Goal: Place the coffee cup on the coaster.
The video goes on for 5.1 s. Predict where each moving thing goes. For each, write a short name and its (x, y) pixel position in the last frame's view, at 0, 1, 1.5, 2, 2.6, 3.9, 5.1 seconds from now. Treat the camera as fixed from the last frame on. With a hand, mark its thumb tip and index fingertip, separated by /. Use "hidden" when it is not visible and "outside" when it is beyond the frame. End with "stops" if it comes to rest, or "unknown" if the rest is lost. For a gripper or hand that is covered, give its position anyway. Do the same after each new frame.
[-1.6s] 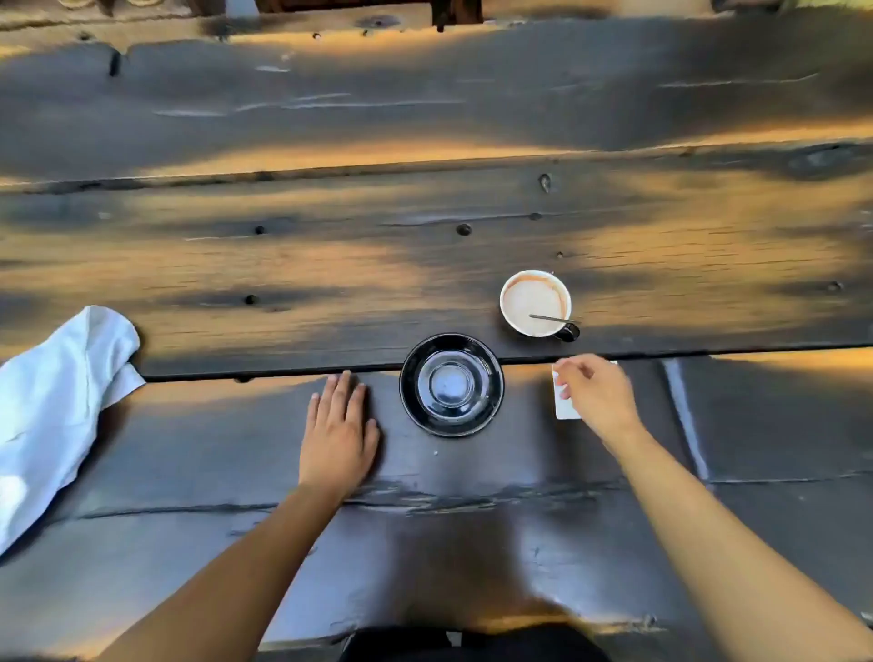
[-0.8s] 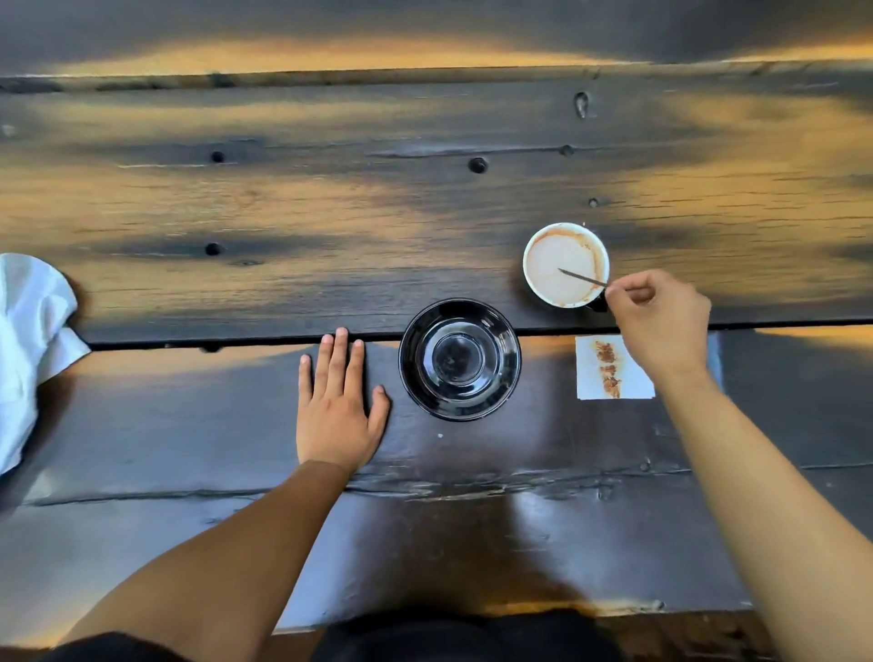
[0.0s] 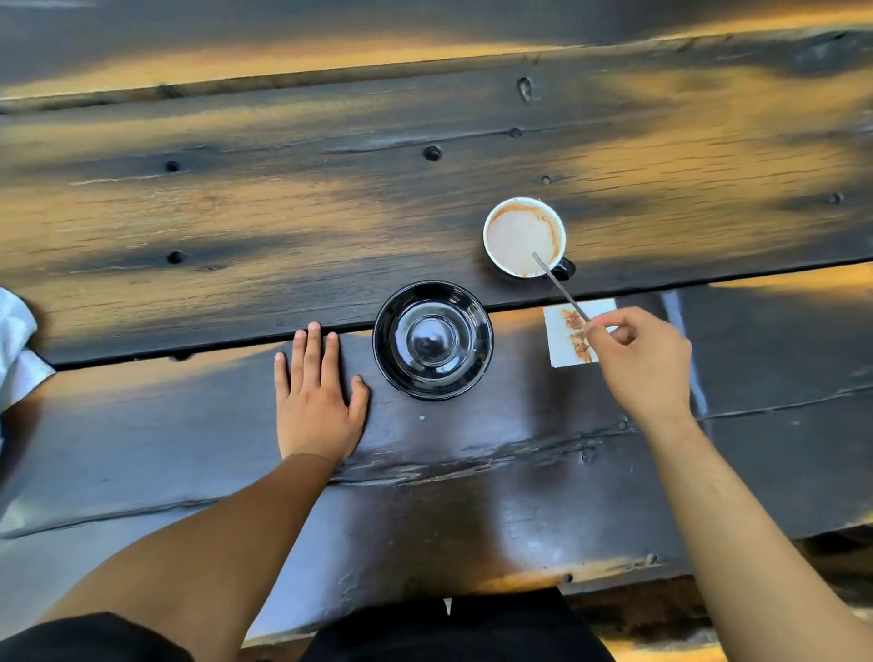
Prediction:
black coffee cup with white interior: (525, 239) (525, 239) (525, 239) (524, 238) (518, 246) (438, 330) (435, 332)
thin brown stir stick: (561, 287) (585, 371) (587, 383) stops
right hand: (599, 329)/(590, 333) (590, 398)/(594, 420) (603, 324)/(593, 322) (569, 253)/(554, 272) (558, 264)/(562, 293) (485, 328)/(500, 358) (489, 321)/(467, 307)

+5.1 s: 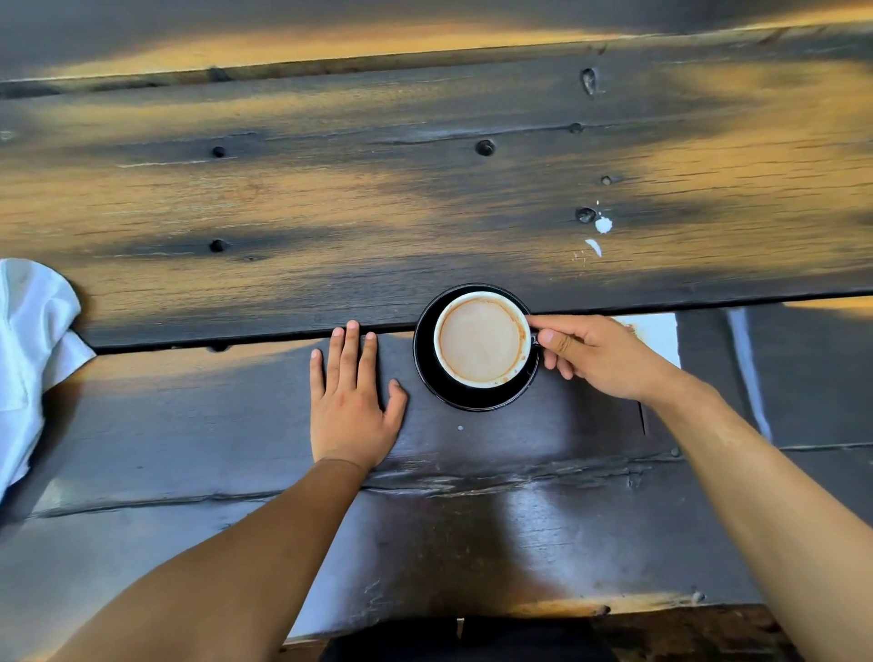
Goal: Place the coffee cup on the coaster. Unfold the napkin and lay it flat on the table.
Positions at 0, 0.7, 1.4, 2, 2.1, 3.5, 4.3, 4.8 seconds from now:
white cloth napkin: (33, 355) (33, 355) (33, 355) (33, 355) (33, 355) (33, 355) (33, 355) (48, 387)
left hand: (388, 379)/(361, 335) (389, 380)/(362, 335) (358, 546)/(345, 481) outside/(326, 648) outside outside outside outside
right hand: (540, 332)/(515, 315) (544, 333)/(522, 316) (529, 544)/(538, 474) outside/(516, 646) outside outside (57, 493)/(38, 504) (26, 386)/(55, 388)

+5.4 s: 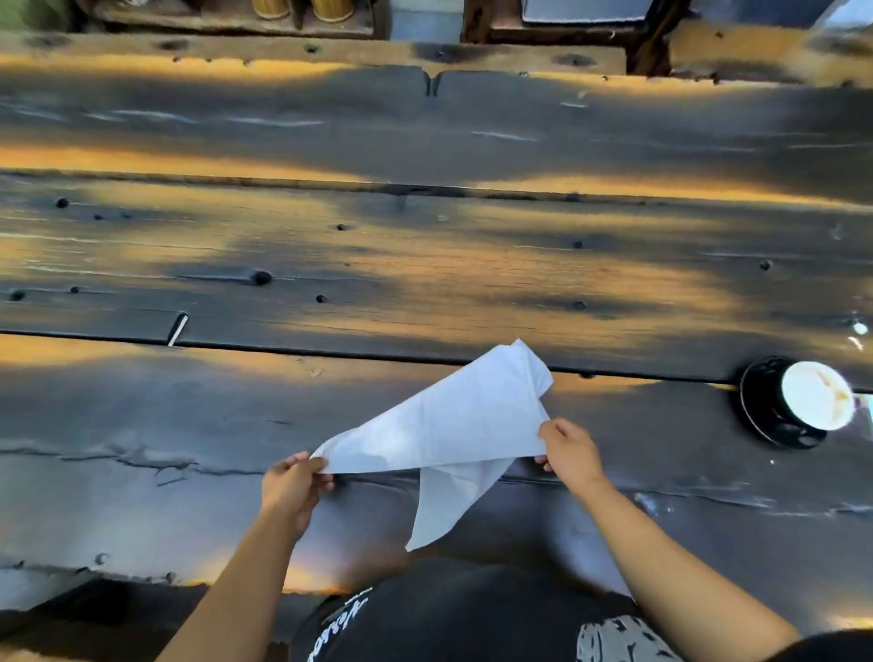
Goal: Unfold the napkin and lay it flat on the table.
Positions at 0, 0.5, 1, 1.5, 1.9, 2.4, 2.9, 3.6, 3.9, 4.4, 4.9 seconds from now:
white cloth napkin: (457, 426) (527, 473) (521, 175) (480, 320) (474, 386) (469, 399) (474, 392) stops
left hand: (328, 469)/(319, 466) (405, 465)/(409, 472) (324, 59)/(334, 68) (358, 399)/(356, 409) (361, 491)/(363, 495) (351, 505)/(342, 527) (358, 421)/(353, 419) (399, 314)/(389, 287) (405, 317)/(389, 284) (407, 318)/(390, 284) (399, 315)/(393, 284)
right hand: (548, 437)/(545, 451) (620, 485)/(607, 485) (809, 98)/(785, 98) (614, 398)/(605, 398) (585, 503)/(580, 508) (582, 516)/(592, 544) (547, 440)/(556, 423) (408, 311)/(412, 287) (454, 313)/(460, 285) (492, 300)/(505, 278) (458, 314)/(466, 286)

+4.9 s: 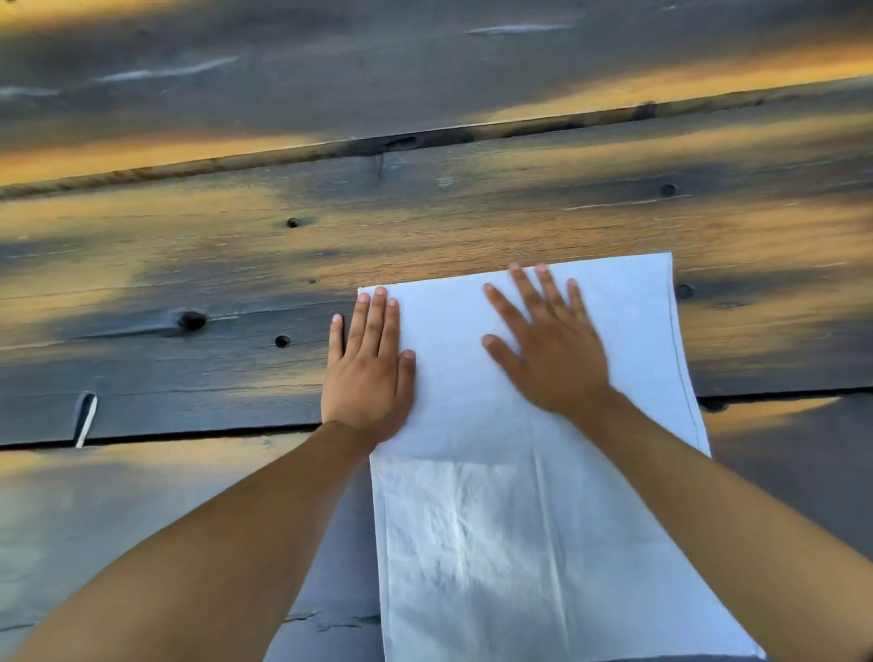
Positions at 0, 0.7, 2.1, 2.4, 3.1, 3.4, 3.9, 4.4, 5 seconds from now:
left hand: (404, 350)/(387, 302) (404, 351)/(388, 303) (409, 354)/(389, 303) (397, 374)/(377, 323) (422, 444)/(400, 389) (424, 445)/(401, 388) (425, 446)/(402, 390) (433, 557)/(408, 494) (440, 556)/(404, 491)
right hand: (495, 335)/(500, 287) (423, 344)/(419, 307) (598, 409)/(608, 356) (601, 406)/(611, 353) (587, 446)/(588, 388) (519, 452)/(520, 399) (601, 452)/(609, 397) (469, 565)/(465, 505) (590, 544)/(611, 481)

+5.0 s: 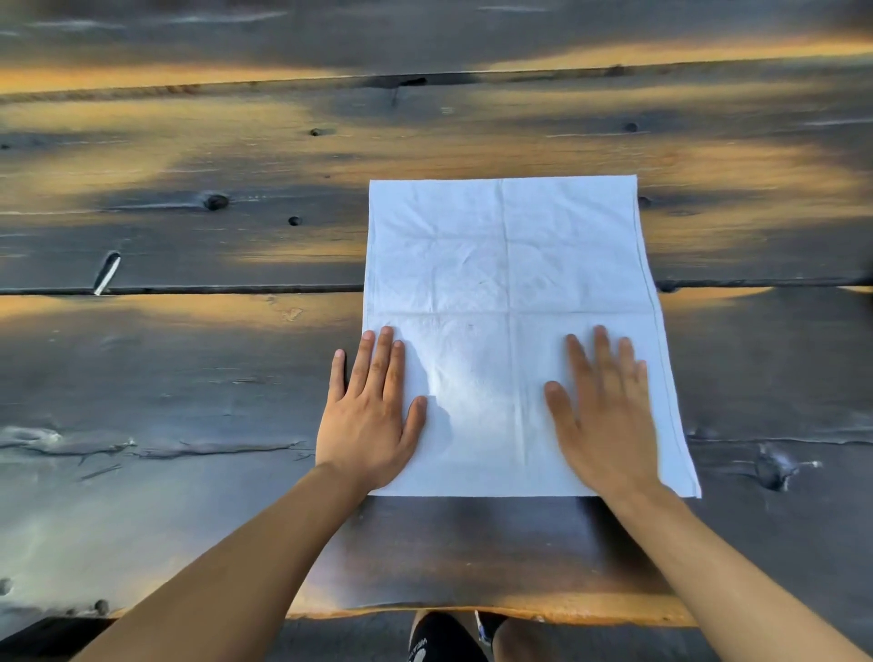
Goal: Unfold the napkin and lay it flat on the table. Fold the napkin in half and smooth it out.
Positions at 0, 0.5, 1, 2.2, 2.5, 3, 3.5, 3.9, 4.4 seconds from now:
white cloth napkin: (511, 322) (511, 322) (511, 322) (515, 377) (513, 377) (514, 342) stops
left hand: (419, 394)/(392, 341) (418, 396)/(393, 342) (397, 446)/(383, 405) (283, 435)/(292, 459) (295, 371)/(310, 386) (350, 261)/(355, 278) (358, 251)/(357, 266) (364, 264)/(354, 265) (390, 312)/(377, 275)
right hand: (554, 385)/(577, 340) (542, 392)/(549, 343) (675, 448)/(669, 421) (764, 491)/(772, 504) (762, 396)/(739, 397) (686, 280)/(668, 289) (658, 262)/(646, 277) (645, 254)/(649, 266) (403, 312)/(410, 282)

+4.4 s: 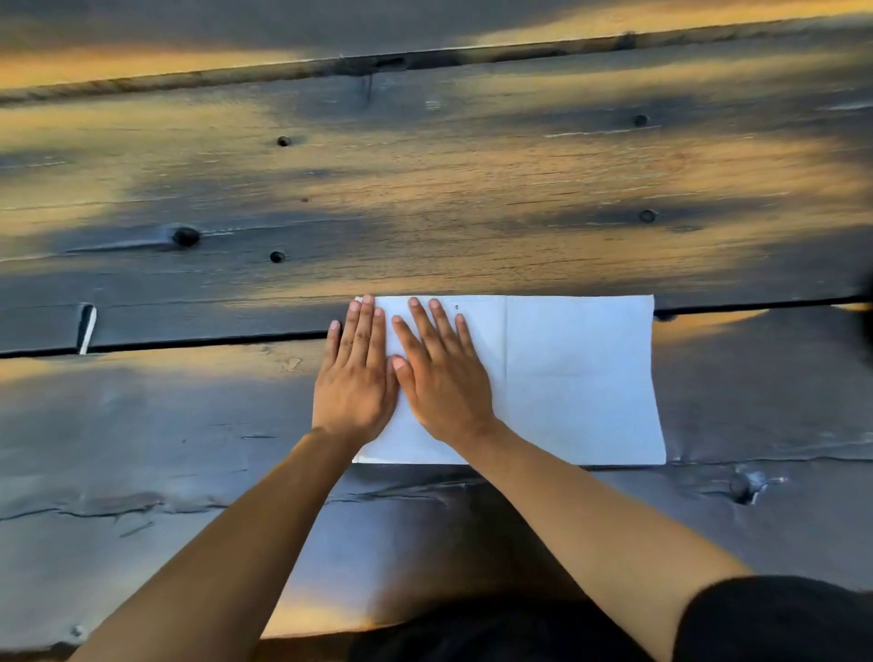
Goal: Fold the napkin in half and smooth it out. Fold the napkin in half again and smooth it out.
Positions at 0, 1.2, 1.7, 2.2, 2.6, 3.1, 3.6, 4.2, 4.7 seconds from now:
white cloth napkin: (506, 378) (506, 378) (506, 378) (506, 378) (506, 378) (506, 378) (517, 380) (473, 385) (443, 386)
left hand: (389, 356)/(371, 313) (400, 359)/(371, 308) (385, 385)/(374, 340) (399, 404)/(371, 353) (393, 438)/(379, 394) (363, 459)/(365, 445) (379, 468)/(381, 460) (388, 482)/(391, 465) (382, 485)/(383, 463)
right hand: (402, 358)/(406, 320) (558, 357)/(575, 311) (482, 377)/(489, 329) (558, 405)/(572, 356) (616, 437)/(621, 393) (665, 463)/(655, 447) (693, 447)/(684, 436) (499, 423)/(514, 398) (396, 456)/(386, 450)

